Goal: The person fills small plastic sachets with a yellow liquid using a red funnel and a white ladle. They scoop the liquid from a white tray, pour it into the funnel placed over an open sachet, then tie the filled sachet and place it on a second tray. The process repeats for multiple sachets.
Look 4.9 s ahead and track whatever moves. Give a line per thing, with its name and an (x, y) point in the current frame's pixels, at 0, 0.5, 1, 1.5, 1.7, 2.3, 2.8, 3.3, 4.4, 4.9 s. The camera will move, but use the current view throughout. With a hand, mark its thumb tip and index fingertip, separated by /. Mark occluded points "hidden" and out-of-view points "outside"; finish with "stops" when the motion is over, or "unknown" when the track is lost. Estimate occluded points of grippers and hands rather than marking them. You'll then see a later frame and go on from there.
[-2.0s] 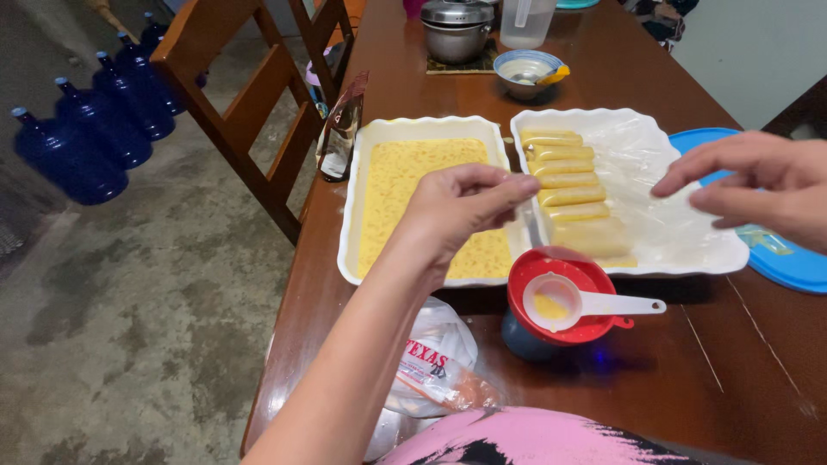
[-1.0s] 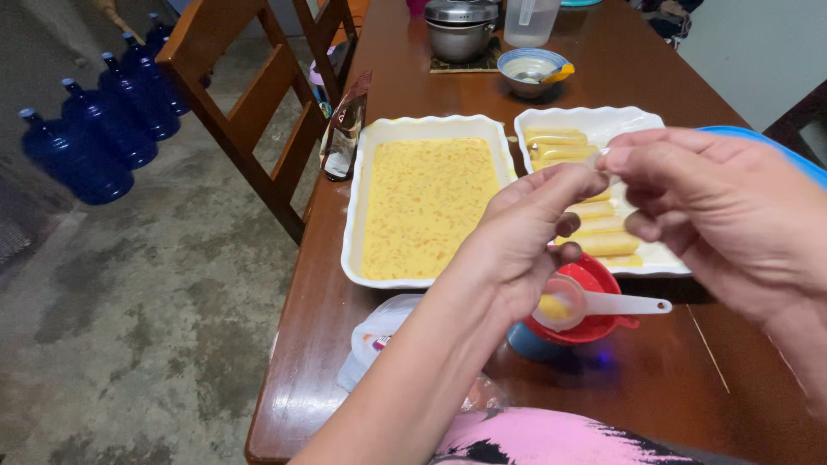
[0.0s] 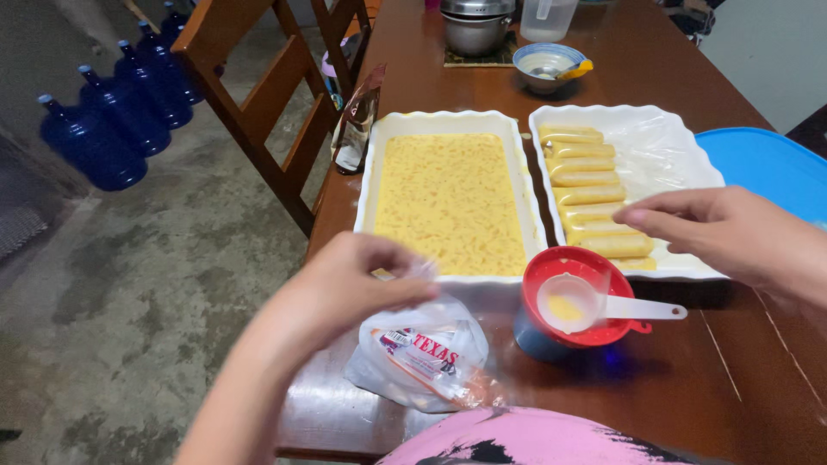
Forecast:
red plastic funnel: (578, 296) (577, 297) (593, 248) (566, 262) (529, 258) (458, 259) (450, 247) (443, 247) (446, 257) (438, 259)
small white plastic ladle: (585, 304) (585, 304) (609, 250) (583, 257) (543, 253) (482, 155) (492, 206) hidden (482, 182) hidden
narrow clear plastic sachet: (439, 284) (476, 309) (521, 326) (526, 343) (531, 359) (504, 357) (503, 348) (502, 343) (499, 354) (498, 354)
left hand: (440, 291)/(425, 284) (484, 308)/(475, 289) (526, 311)/(524, 295) (529, 304)/(533, 290) (500, 296)/(507, 287) (450, 306)/(456, 295) (447, 300)/(451, 286) (443, 299)/(446, 287) (446, 310)/(447, 296) (441, 311)/(443, 299)
right hand: (623, 225)/(612, 229) (614, 263)/(613, 271) (640, 223)/(630, 228) (600, 225)/(596, 235) (584, 225)/(599, 261) (522, 163)/(525, 160) (530, 217)/(526, 212) (478, 250)/(487, 239) (517, 195)/(518, 194) (501, 240)/(505, 237)

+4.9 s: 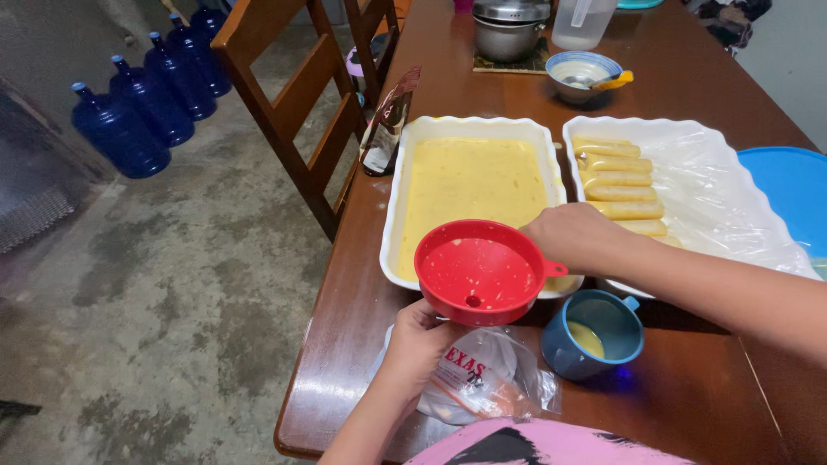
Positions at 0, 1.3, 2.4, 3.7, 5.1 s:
red plastic funnel: (479, 271) (479, 275) (513, 229) (602, 163) (645, 190)
small white plastic ladle: hidden hidden (532, 168) (681, 193) (654, 192)
narrow clear plastic sachet: (530, 371) (525, 369) (519, 321) (528, 291) (540, 299)
left hand: (471, 321)/(473, 309) (467, 324)/(470, 309) (494, 276)/(496, 266) (547, 226)/(547, 206) (572, 245)/(570, 232)
right hand: (534, 251)/(538, 248) (529, 241)/(529, 251) (598, 171)/(586, 200) (762, 144)/(712, 119) (713, 157)/(691, 187)

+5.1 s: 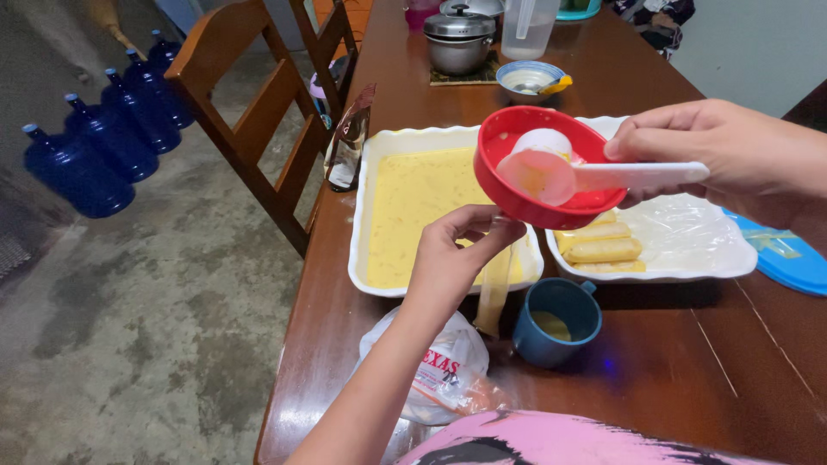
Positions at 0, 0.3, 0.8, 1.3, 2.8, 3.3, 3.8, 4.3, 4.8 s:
red plastic funnel: (549, 168) (603, 194) (578, 309) stops
small white plastic ladle: (556, 169) (615, 200) (579, 306) stops
narrow clear plastic sachet: (494, 284) (489, 285) (489, 285) (493, 279) (518, 201) (513, 217) (538, 258) (520, 221) (507, 190)
left hand: (515, 231)/(514, 221) (503, 238)/(504, 229) (503, 240)/(504, 229) (508, 236)/(490, 192) (530, 134)/(555, 167) (524, 169)/(534, 215) (539, 182)/(553, 216) (490, 157)/(509, 176) (462, 156)/(474, 158)
right hand: (623, 142)/(611, 170) (671, 189)/(657, 216) (617, 239)/(621, 236) (538, 220)/(527, 207) outside (569, 40)/(565, 45) (559, 76)/(557, 81) (575, 120)/(538, 149) (539, 203)/(531, 200)

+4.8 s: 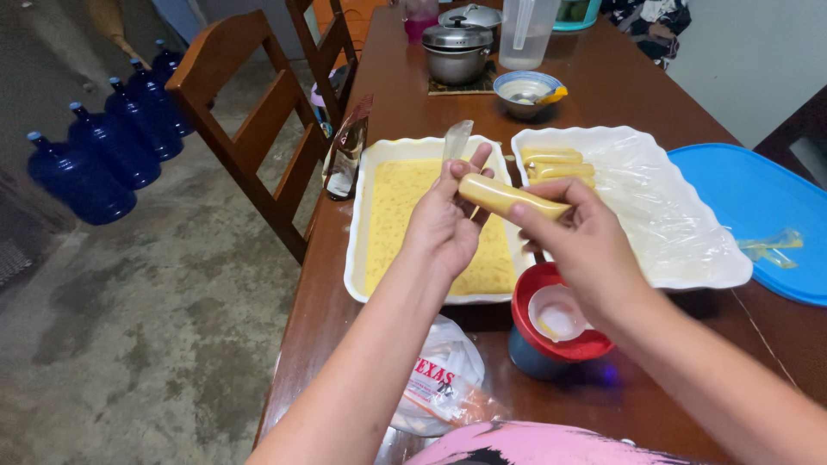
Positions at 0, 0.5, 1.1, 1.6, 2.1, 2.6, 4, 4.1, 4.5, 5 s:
narrow clear plastic sachet: (501, 196) (478, 176) (495, 198) (507, 183) (455, 255) (461, 247) (503, 255) (508, 254) (504, 185) (487, 225)
left hand: (456, 162)/(468, 165) (441, 122)/(458, 134) (483, 140)/(494, 147) (463, 129)/(481, 129) (499, 195)/(507, 200) (471, 173)/(490, 179) (510, 200)/(498, 191) (514, 197)/(498, 194) (523, 173)/(513, 166) (496, 175)/(508, 180)
right hand: (532, 209)/(525, 206) (518, 221)/(484, 234) (511, 267)/(504, 225) (546, 197)/(538, 189) (529, 264)/(459, 232) (529, 198)/(538, 195) (528, 209)/(529, 216) (532, 204)/(537, 210) (524, 170)/(535, 161) (511, 173)/(522, 146)

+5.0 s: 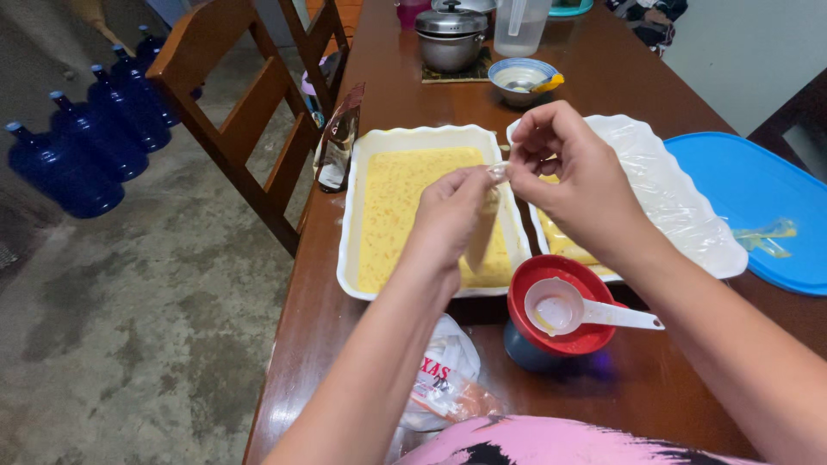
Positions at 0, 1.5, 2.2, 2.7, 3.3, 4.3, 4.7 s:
narrow clear plastic sachet: (483, 222) (540, 151) (579, 199) (610, 173) (551, 176) (535, 130) (510, 163)
Texas-labelled packet of sachets: (443, 384) (443, 384) (443, 384) (443, 384) (443, 384) (443, 384) (413, 375)
left hand: (492, 171)/(505, 175) (565, 154)/(559, 155) (586, 212)/(580, 225) (622, 192)/(617, 204) (538, 197)/(537, 172) (416, 303)/(414, 309) (421, 348)/(418, 333)
right hand: (508, 169)/(520, 141) (583, 77)/(576, 86) (594, 153)/(613, 186) (656, 76)/(654, 114) (573, 151)/(557, 152) (519, 130)/(521, 116) (456, 399)/(454, 357)

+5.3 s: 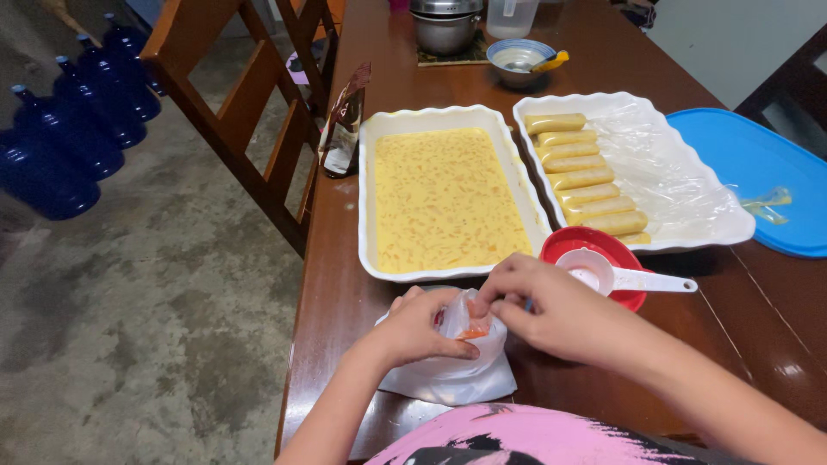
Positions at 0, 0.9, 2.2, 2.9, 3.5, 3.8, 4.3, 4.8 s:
narrow clear plastic sachet: hidden hidden (581, 166) (506, 312) (469, 338) (479, 336) (479, 331) (482, 341)
Texas-labelled packet of sachets: (468, 328) (461, 327) (465, 361) stops
left hand: (471, 362)/(465, 303) (472, 357)/(473, 317) (439, 240)/(454, 237) (456, 261)/(442, 270) (457, 295)/(456, 307) (450, 281)/(455, 303) (474, 293)/(473, 301) (485, 304)/(478, 297)
right hand: (499, 308)/(481, 299) (481, 345)/(479, 316) (711, 98)/(720, 68) (469, 289)/(464, 300) (459, 296)/(463, 307) (473, 294)/(475, 306) (488, 286)/(492, 296) (487, 299)/(487, 304)

